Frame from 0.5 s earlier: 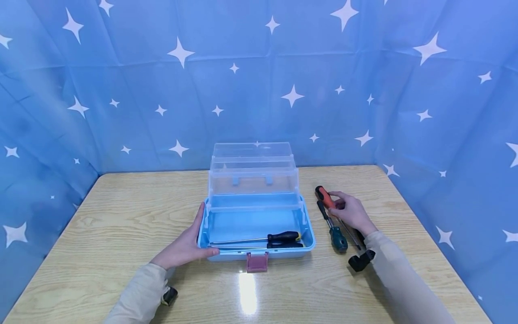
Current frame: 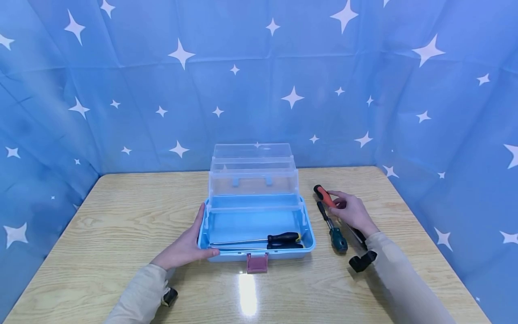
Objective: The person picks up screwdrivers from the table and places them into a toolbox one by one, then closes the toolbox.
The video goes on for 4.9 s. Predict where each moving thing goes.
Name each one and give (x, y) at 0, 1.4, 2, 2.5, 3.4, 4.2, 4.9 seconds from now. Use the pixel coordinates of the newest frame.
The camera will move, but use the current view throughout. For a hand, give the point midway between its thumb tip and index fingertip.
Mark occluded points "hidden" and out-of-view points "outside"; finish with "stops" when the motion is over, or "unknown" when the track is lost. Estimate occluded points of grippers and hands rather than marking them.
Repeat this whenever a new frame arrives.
orange and black screwdriver: (329, 202) (328, 203) (326, 203) (324, 205) (312, 208) (293, 213) (280, 217)
right hand: (336, 200) (334, 202) (332, 203) (330, 205) (319, 209) (301, 215) (287, 219)

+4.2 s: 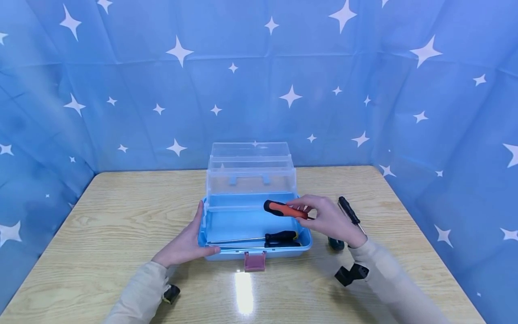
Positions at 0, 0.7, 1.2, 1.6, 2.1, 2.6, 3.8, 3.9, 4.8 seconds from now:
orange and black screwdriver: (291, 212) (278, 216) (271, 218) (263, 222) (255, 231) (248, 236) (249, 228) (250, 225) (255, 219)
right hand: (299, 213) (285, 218) (277, 220) (269, 224) (259, 233) (254, 237) (256, 230) (258, 230) (271, 229)

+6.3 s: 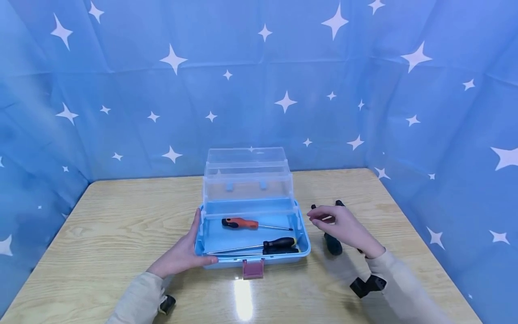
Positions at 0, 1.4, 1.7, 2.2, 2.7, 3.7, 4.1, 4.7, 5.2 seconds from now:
black screwdriver with thick ribbed handle: (339, 203) (339, 203) (339, 203) (339, 203) (355, 228) (357, 225) (358, 225) (350, 224) (344, 227)
right hand: (317, 218) (356, 210) (355, 211) (357, 211) (353, 212) (355, 212) (356, 210) (350, 206) (344, 205)

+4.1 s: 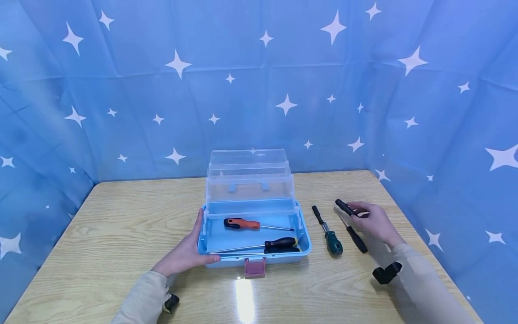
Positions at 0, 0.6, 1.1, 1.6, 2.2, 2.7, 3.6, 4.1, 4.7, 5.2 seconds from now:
black screwdriver with thick ribbed handle: (353, 213) (347, 210) (341, 208) (331, 208) (321, 208) (311, 207) (300, 202) (292, 203) (288, 203) (282, 202)
right hand: (356, 210) (350, 206) (344, 205) (334, 204) (324, 205) (314, 205) (300, 200) (293, 202) (289, 202) (281, 201)

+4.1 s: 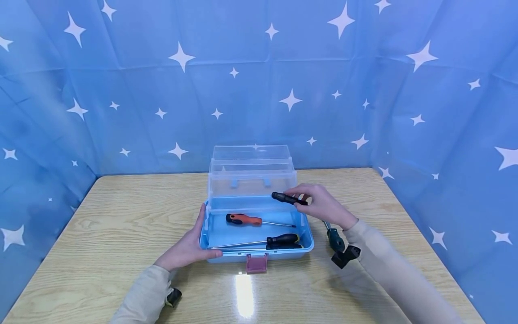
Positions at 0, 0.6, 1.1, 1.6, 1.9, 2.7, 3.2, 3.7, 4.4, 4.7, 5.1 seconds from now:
black screwdriver with thick ribbed handle: (295, 201) (291, 200) (285, 199) (274, 198) (268, 197) (254, 204) (258, 203) stops
right hand: (296, 199) (292, 199) (284, 198) (273, 198) (267, 196) (253, 199) (265, 196) (287, 191) (316, 194) (326, 197) (337, 203)

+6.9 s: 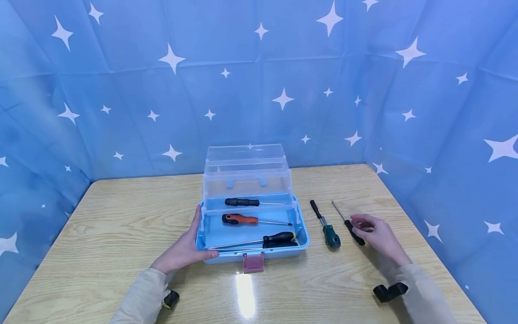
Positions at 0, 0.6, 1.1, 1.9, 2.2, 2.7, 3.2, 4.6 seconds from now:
black screwdriver with slim handle: (347, 222) (347, 223) (346, 222) (343, 212) (340, 208) (338, 201) (324, 199) (281, 192)
right hand: (358, 223) (357, 228) (356, 226) (355, 217) (351, 212) (349, 206) (336, 203) (293, 193)

